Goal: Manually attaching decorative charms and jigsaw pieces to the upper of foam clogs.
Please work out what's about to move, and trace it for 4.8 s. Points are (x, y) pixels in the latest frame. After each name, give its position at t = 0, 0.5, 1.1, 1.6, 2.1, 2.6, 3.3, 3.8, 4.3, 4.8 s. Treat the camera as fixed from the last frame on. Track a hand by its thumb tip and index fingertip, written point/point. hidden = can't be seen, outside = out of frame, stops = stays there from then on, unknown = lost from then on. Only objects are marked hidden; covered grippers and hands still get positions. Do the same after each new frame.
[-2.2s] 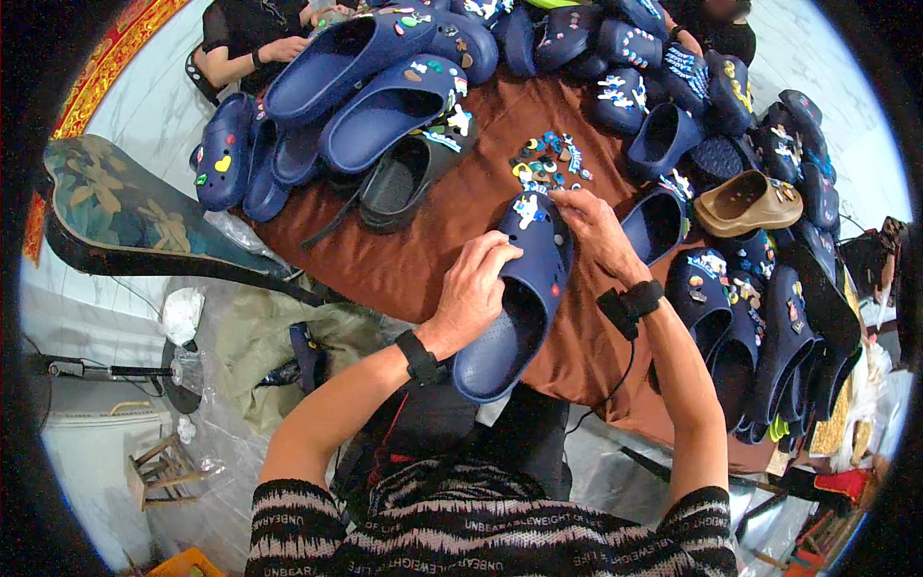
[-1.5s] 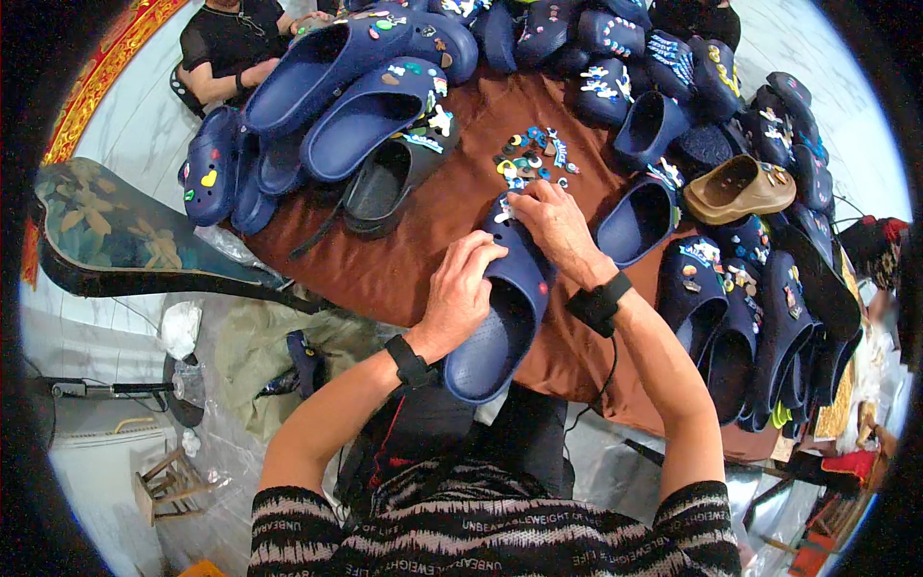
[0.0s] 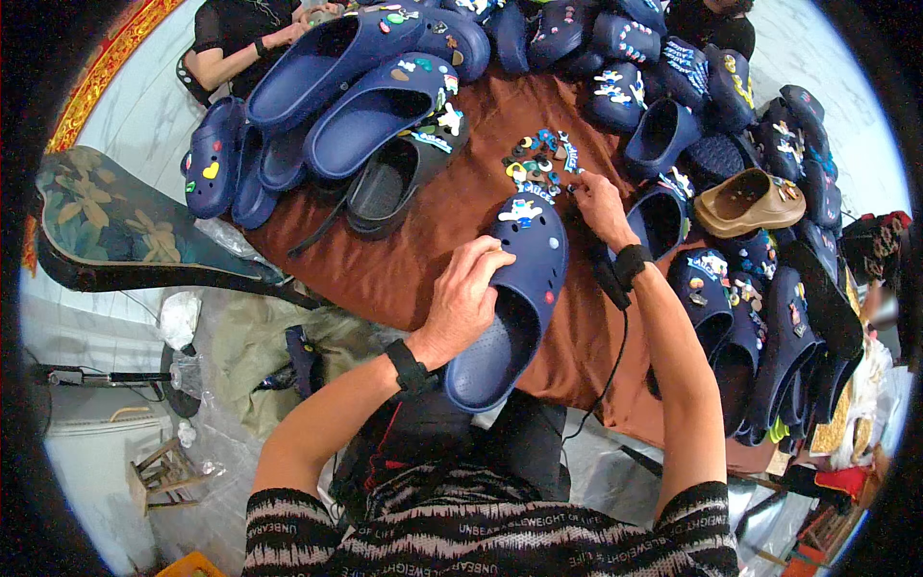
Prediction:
blue and white Alice lettering charm: (541, 189) (541, 189) (531, 187) (554, 178) (562, 205) (558, 275) (548, 286) stops
right hand: (578, 190)/(573, 182) (569, 213)/(576, 197) (539, 198)/(534, 182) (555, 190)/(560, 185) (564, 207)/(561, 208) (559, 274)/(561, 273) (542, 284)/(558, 293) (544, 285)/(560, 307) (572, 235)/(579, 238) (576, 195)/(576, 179)

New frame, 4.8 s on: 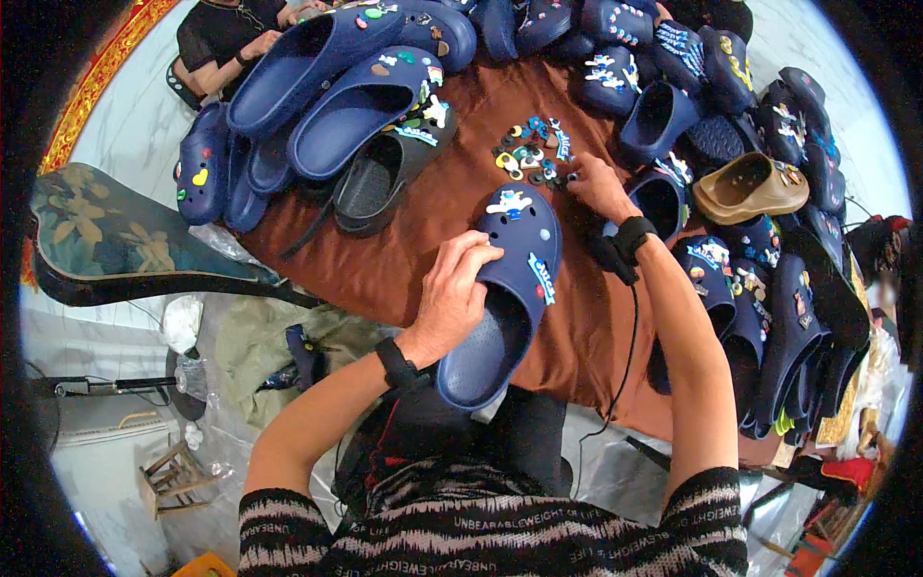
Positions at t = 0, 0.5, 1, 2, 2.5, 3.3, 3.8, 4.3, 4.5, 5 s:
small pink and white charm: hidden (575, 173) (561, 250) (551, 211) (542, 209) (522, 207) (503, 225) (507, 223) (509, 220) (505, 231)
right hand: (574, 183)/(574, 167) (575, 166)/(582, 159) (562, 248)/(563, 253) (549, 211)/(557, 217) (541, 208)/(551, 214) (523, 205)/(531, 214) (506, 221)/(515, 219) (508, 217)/(518, 227) (509, 215)/(518, 228) (504, 227)/(519, 237)

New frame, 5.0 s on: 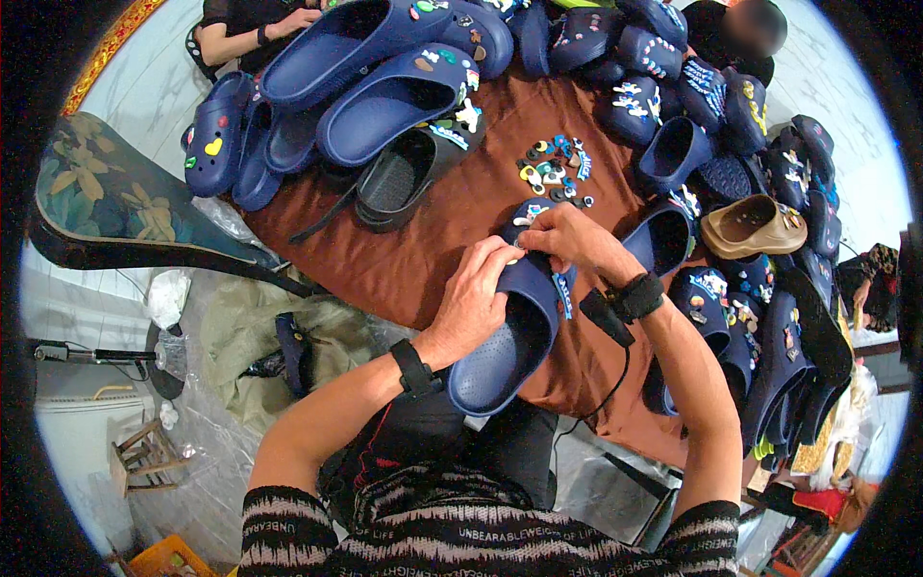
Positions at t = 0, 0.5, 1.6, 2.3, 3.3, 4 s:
small grey heart charm: hidden hidden hidden hidden (586, 200) (569, 226)
right hand: (519, 239)/(530, 250) (515, 247)/(532, 255) (513, 246)/(536, 257) (580, 199)/(584, 224) (583, 207)/(583, 192) (568, 233)/(576, 225)

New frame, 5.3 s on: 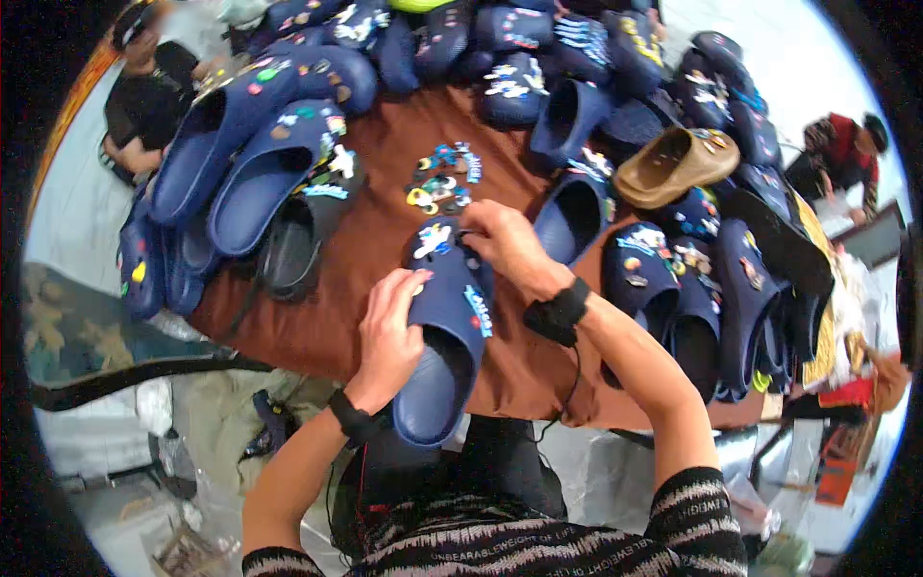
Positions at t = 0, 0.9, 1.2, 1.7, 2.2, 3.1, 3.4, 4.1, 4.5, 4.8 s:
right hand: (468, 240)/(465, 228) (473, 256)/(460, 243) (467, 259)/(457, 245) (433, 251)/(422, 233) (467, 195)/(464, 184) (443, 195)/(448, 182) (444, 195)/(447, 179) (441, 204)/(440, 193) (461, 191)/(464, 182) (458, 189)/(459, 181)

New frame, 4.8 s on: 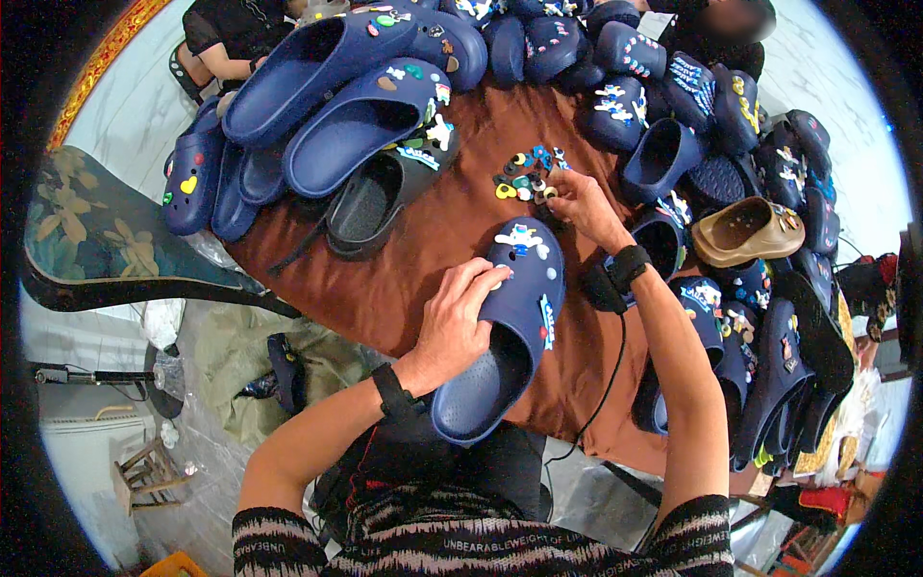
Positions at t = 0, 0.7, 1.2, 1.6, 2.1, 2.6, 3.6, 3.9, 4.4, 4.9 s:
small red charm: hidden hidden hidden (541, 162) (534, 215) (521, 246) (512, 254) (513, 258) (511, 262) (517, 254)
right hand: (549, 198)/(552, 191) (534, 203)/(539, 195) (543, 186)/(544, 182) (547, 169)/(539, 159) (535, 216)/(530, 219) (528, 253)/(524, 247) (522, 259)/(520, 253) (527, 271)/(520, 259) (522, 290)/(515, 265) (530, 260)/(517, 250)

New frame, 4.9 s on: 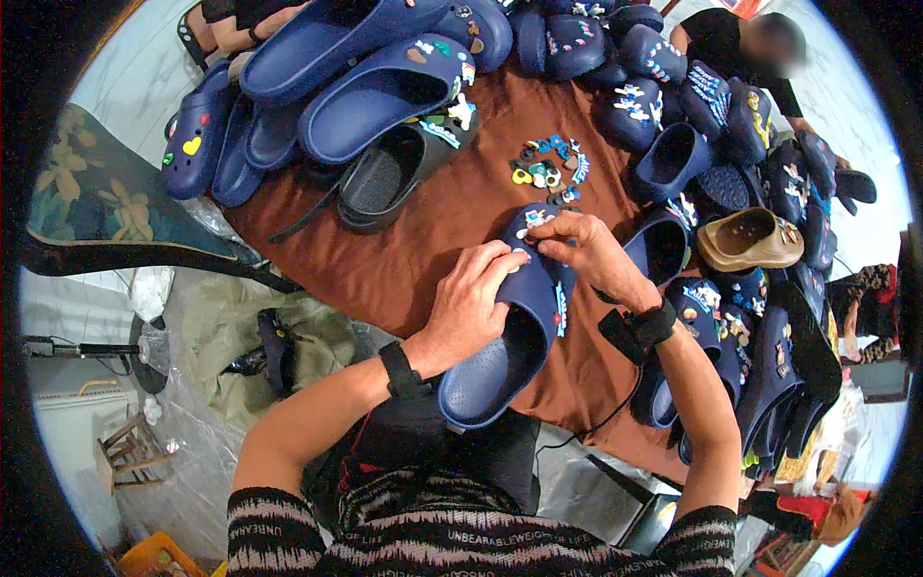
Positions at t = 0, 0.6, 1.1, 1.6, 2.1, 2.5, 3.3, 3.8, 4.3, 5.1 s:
navy foam clog: (509, 314) (508, 315) (509, 318) (505, 323) (509, 322) (508, 326) (518, 316) (518, 316) (519, 317) (437, 247)
blue and white Alice lettering charm: (560, 309) (561, 308) (561, 308) (563, 316) (557, 308) (554, 306) (555, 305) (544, 306) (555, 305) (473, 236)
white and blue cartoon charm: (535, 221) (534, 220) hidden hidden hidden hidden (542, 225) (544, 228) (547, 227) (465, 166)
small pink and white charm: hidden hidden hidden hidden hidden hidden (519, 252) (520, 253) (523, 252) (439, 185)
small grey heart charm: hidden hidden hidden hidden hidden hidden (562, 239) (564, 240) (566, 240) (487, 175)
small red charm: (531, 239) (529, 241) (521, 232) (521, 229) (521, 225) (518, 231) (531, 239) (533, 240) (536, 241) (452, 175)
left hand: (495, 297)/(521, 258) (502, 298)/(525, 256) (502, 300)/(522, 255) (497, 299)/(518, 254) (491, 291)/(525, 247) (485, 289)/(526, 244) (492, 303)/(514, 244) (523, 344)/(531, 290) (489, 386)/(498, 349) (448, 311)/(439, 284)
right hand: (544, 247)/(531, 236) (540, 243)/(540, 238) (529, 234)/(539, 221) (517, 231)/(526, 222) (536, 225)/(530, 216) (521, 234)/(521, 223) (577, 259)/(572, 257) (545, 311)/(540, 288) (572, 315)/(566, 302) (503, 247)/(497, 226)

